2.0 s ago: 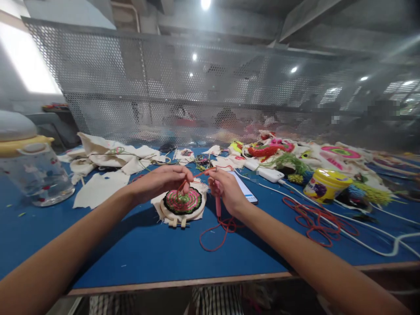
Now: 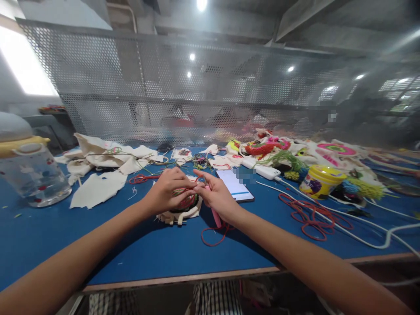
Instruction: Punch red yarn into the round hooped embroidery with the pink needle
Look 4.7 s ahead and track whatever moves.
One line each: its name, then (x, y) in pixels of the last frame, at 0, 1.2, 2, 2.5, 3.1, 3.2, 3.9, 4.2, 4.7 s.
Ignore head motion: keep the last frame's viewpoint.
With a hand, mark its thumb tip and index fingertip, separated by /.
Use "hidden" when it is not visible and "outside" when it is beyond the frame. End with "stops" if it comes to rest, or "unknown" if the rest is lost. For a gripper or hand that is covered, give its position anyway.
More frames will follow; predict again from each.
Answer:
left hand: (194, 191)/(198, 190) (193, 186)/(198, 184) (190, 187)/(193, 189) (188, 188)/(190, 191) (181, 184)/(187, 188) (180, 183)/(185, 187) (173, 176)/(177, 179) (186, 183)/(189, 180) (195, 191)/(192, 196)
right hand: (192, 187)/(191, 171) (195, 184)/(197, 173) (199, 188)/(199, 177) (191, 187)/(194, 180) (195, 192)/(196, 179) (195, 192)/(197, 179) (199, 192)/(200, 177) (195, 189)/(197, 175) (194, 190)/(197, 176)

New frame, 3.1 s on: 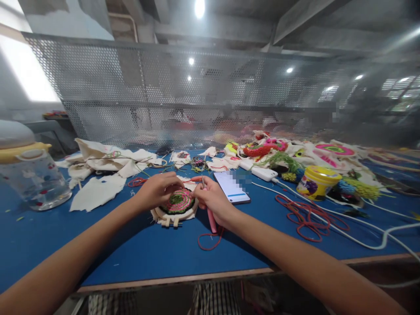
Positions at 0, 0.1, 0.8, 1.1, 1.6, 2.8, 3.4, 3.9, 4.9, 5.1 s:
red yarn strand: (210, 244) (210, 244) (208, 248) (208, 248) (208, 248) (210, 248) (222, 227) (216, 231) (221, 226) (218, 227)
left hand: (177, 187)/(182, 190) (175, 186)/(181, 189) (169, 179)/(173, 181) (181, 186)/(185, 183) (190, 194)/(188, 199) (191, 195)/(193, 198) (188, 191)/(187, 196) (182, 177)/(181, 179) (189, 181)/(185, 185) (187, 180)/(184, 184)
right hand: (189, 194)/(191, 182) (190, 194)/(192, 181) (194, 194)/(195, 179) (190, 192)/(192, 178) (189, 192)/(193, 178) (191, 186)/(191, 179) (217, 179)/(217, 169) (186, 190)/(186, 184) (210, 172)/(204, 177) (196, 179)/(192, 186)

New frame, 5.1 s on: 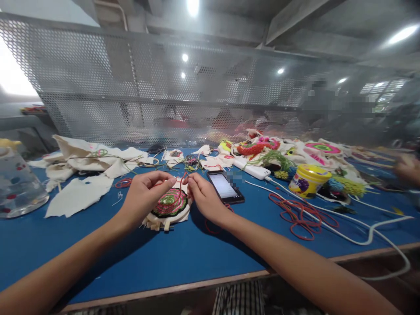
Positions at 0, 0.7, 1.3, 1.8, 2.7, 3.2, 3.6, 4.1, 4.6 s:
red yarn strand: (211, 230) (210, 231) (211, 233) (211, 232) (174, 212) (169, 220) stops
left hand: (178, 181)/(175, 185) (185, 189)/(184, 191) (192, 196)/(186, 202) (196, 210)/(189, 216) (180, 189)/(172, 197) (179, 190)/(172, 198) stops
right hand: (188, 179)/(185, 187) (184, 181)/(186, 187) (191, 173)/(199, 176) (192, 172)/(191, 184) (177, 192)/(179, 206) (176, 195)/(175, 208) stops

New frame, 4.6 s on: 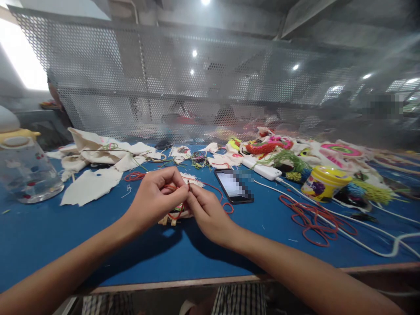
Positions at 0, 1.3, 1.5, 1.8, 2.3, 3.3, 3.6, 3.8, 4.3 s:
left hand: (189, 188)/(181, 194) (175, 187)/(190, 192) (175, 187)/(189, 191) (184, 188)/(186, 195) (186, 187)/(182, 191) (187, 174)/(185, 177) (187, 182)/(196, 180) (189, 186)/(194, 191) (186, 183)/(184, 189)
right hand: (184, 192)/(182, 206) (181, 196)/(181, 209) (180, 196)/(183, 210) (179, 198)/(178, 211) (178, 198)/(170, 209) (181, 193)/(180, 206) (181, 192)/(184, 208) (180, 192)/(183, 207) (178, 195)/(173, 209)

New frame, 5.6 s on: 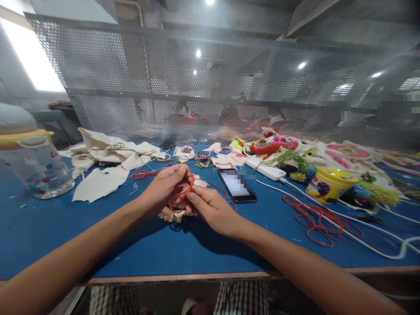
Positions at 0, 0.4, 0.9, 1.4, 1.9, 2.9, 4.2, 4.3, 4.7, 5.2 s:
pink punch needle: hidden hidden (214, 211) (217, 208) (210, 188) (222, 156) stops
red yarn strand: (181, 198) (181, 198) (230, 234) (230, 234) (231, 230) (190, 178) (183, 185) stops
left hand: (191, 166)/(191, 177) (195, 181)/(197, 186) (191, 177)/(194, 180) (174, 162)/(172, 164) (197, 189)/(198, 176) (155, 160)/(156, 166) (135, 162)/(131, 165) (136, 164)/(131, 164) (134, 166)/(129, 164) (135, 164)/(130, 167)
right hand: (183, 193)/(182, 209) (184, 194)/(180, 208) (200, 174)/(204, 191) (203, 175)/(211, 189) (214, 171)/(209, 159) (240, 144)/(250, 139) stops

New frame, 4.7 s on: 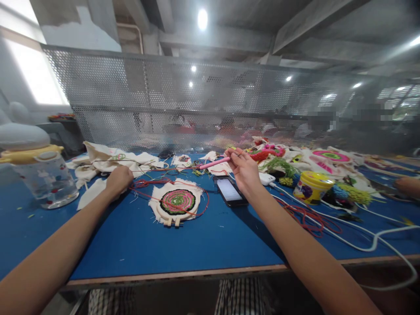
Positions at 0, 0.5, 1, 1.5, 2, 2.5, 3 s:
pink punch needle: (217, 163) (217, 164) (211, 176) (225, 162) (229, 183) (213, 197) (231, 178)
red yarn strand: (180, 193) (181, 193) (201, 201) (197, 182) (195, 194) (200, 209) (190, 205)
left hand: (134, 175)/(130, 173) (136, 174)/(130, 177) (176, 177)/(177, 172) (190, 184)/(191, 188) (183, 180)/(183, 185) (186, 194)/(189, 195) (170, 171)/(169, 169)
right hand: (232, 154)/(239, 148) (231, 154)/(238, 147) (219, 160)/(225, 145) (239, 151)/(248, 147) (223, 158)/(222, 155) (203, 181)/(199, 177) (222, 167)/(222, 167)

